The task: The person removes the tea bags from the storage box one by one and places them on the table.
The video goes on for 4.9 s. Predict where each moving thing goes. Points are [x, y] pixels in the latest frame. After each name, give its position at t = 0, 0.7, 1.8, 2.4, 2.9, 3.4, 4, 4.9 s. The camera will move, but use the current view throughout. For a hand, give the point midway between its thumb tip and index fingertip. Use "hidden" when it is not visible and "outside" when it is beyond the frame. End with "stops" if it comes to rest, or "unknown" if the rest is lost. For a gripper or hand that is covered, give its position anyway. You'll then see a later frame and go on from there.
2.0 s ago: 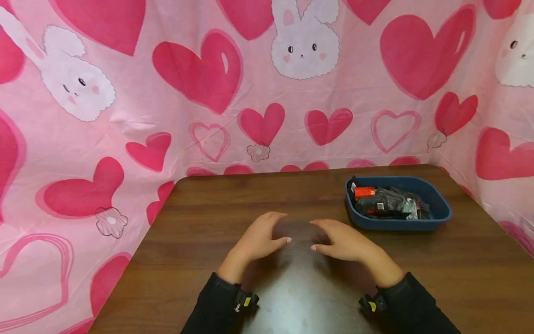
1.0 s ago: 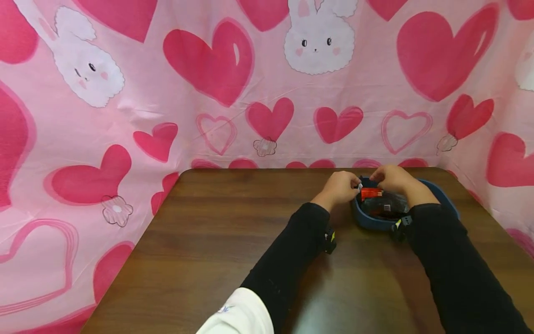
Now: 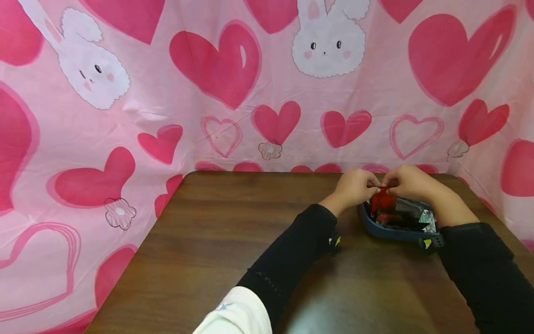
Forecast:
shiny red tea packet: [382, 199] [349, 259] [331, 290] [352, 298] stops
black tea packet with barcode: hidden hidden [406, 211] [396, 213] [395, 212] [390, 204] [354, 247] [329, 297]
left hand: [379, 190] [324, 247] [309, 272] [385, 213] [386, 214] [377, 193] [334, 231] [312, 281]
right hand: [383, 193] [345, 253] [338, 273] [395, 213] [403, 215] [401, 194] [361, 233] [342, 284]

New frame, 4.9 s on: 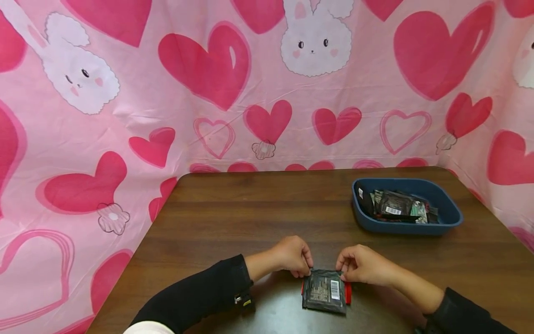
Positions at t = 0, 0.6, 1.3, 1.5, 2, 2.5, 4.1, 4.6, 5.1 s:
pink and black tea packet: hidden hidden [391, 213] [389, 212] [393, 201] [374, 251] [362, 295] stops
left hand: [307, 276] [347, 220] [380, 210] [375, 209] [379, 197] [353, 235] [381, 205] unknown
right hand: [337, 278] [379, 213] [400, 215] [398, 212] [405, 189] [379, 232] [406, 205] [409, 205] [406, 195]

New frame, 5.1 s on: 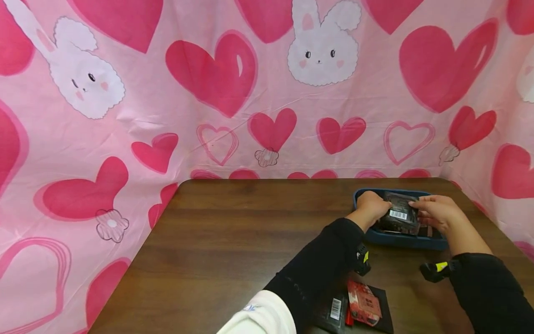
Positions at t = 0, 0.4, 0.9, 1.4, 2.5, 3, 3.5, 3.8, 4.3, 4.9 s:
black tea packet with barcode: [400, 212] [394, 229] [362, 282] [361, 294] [367, 281] stops
teal floral tea packet: hidden hidden [404, 222] [404, 222] [402, 225] [403, 220] [404, 215] [384, 237] [351, 292] [347, 303]
left hand: [388, 207] [382, 225] [348, 272] [344, 282] [393, 217] unknown
right hand: [412, 205] [402, 222] [365, 271] [361, 283] unknown

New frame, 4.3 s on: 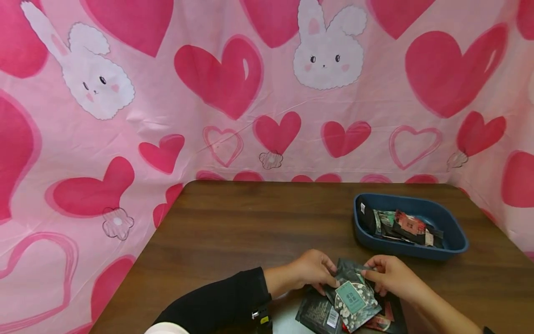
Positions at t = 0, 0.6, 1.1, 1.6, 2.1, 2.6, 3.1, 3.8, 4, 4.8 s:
teal floral tea packet: [352, 297] [347, 307] stops
pink and black tea packet: [366, 215] [366, 215] [366, 215] [369, 217] [378, 216] [384, 209] [366, 249] [348, 318] [348, 314] [318, 281]
left hand: [337, 283] [334, 289] [349, 222] [361, 201] [378, 201] [368, 205] [345, 238] [332, 299] [332, 293] [378, 232]
right hand: [360, 276] [359, 289] [376, 232] [378, 209] [371, 207] [383, 204] [372, 242] [364, 306] [366, 303] [393, 241]

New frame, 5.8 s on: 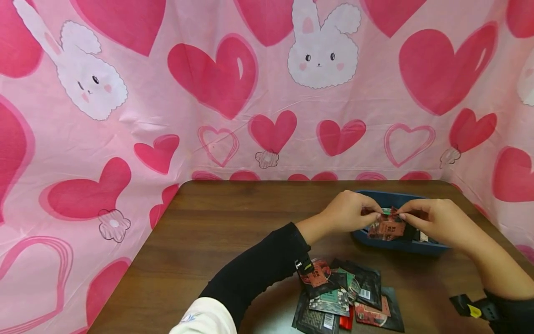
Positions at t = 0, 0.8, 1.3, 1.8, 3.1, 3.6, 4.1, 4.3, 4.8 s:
pink and black tea packet: [390, 228] [352, 288] [353, 307] [344, 315] stops
pink and black tea packet: [406, 221] [406, 221] [406, 221] [406, 221] [400, 220] [397, 216] [370, 260] [359, 277] [348, 291]
left hand: [379, 217] [336, 271] [334, 291] [336, 274] [388, 219] [381, 214] [343, 256] [334, 272] [325, 290]
right hand: [398, 219] [358, 274] [361, 296] [368, 278] unknown

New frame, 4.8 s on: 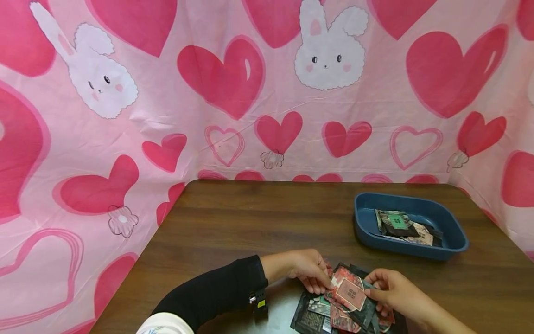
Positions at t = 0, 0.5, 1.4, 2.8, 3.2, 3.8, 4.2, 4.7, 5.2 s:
green and black tea packet: [396, 223] [396, 223] [397, 222] [395, 218] [394, 216] [373, 230] [355, 260] [348, 293] [349, 299]
left hand: [328, 291] [328, 285] [385, 212] [384, 214] [382, 209] [360, 230] [344, 260] [332, 296] [328, 302]

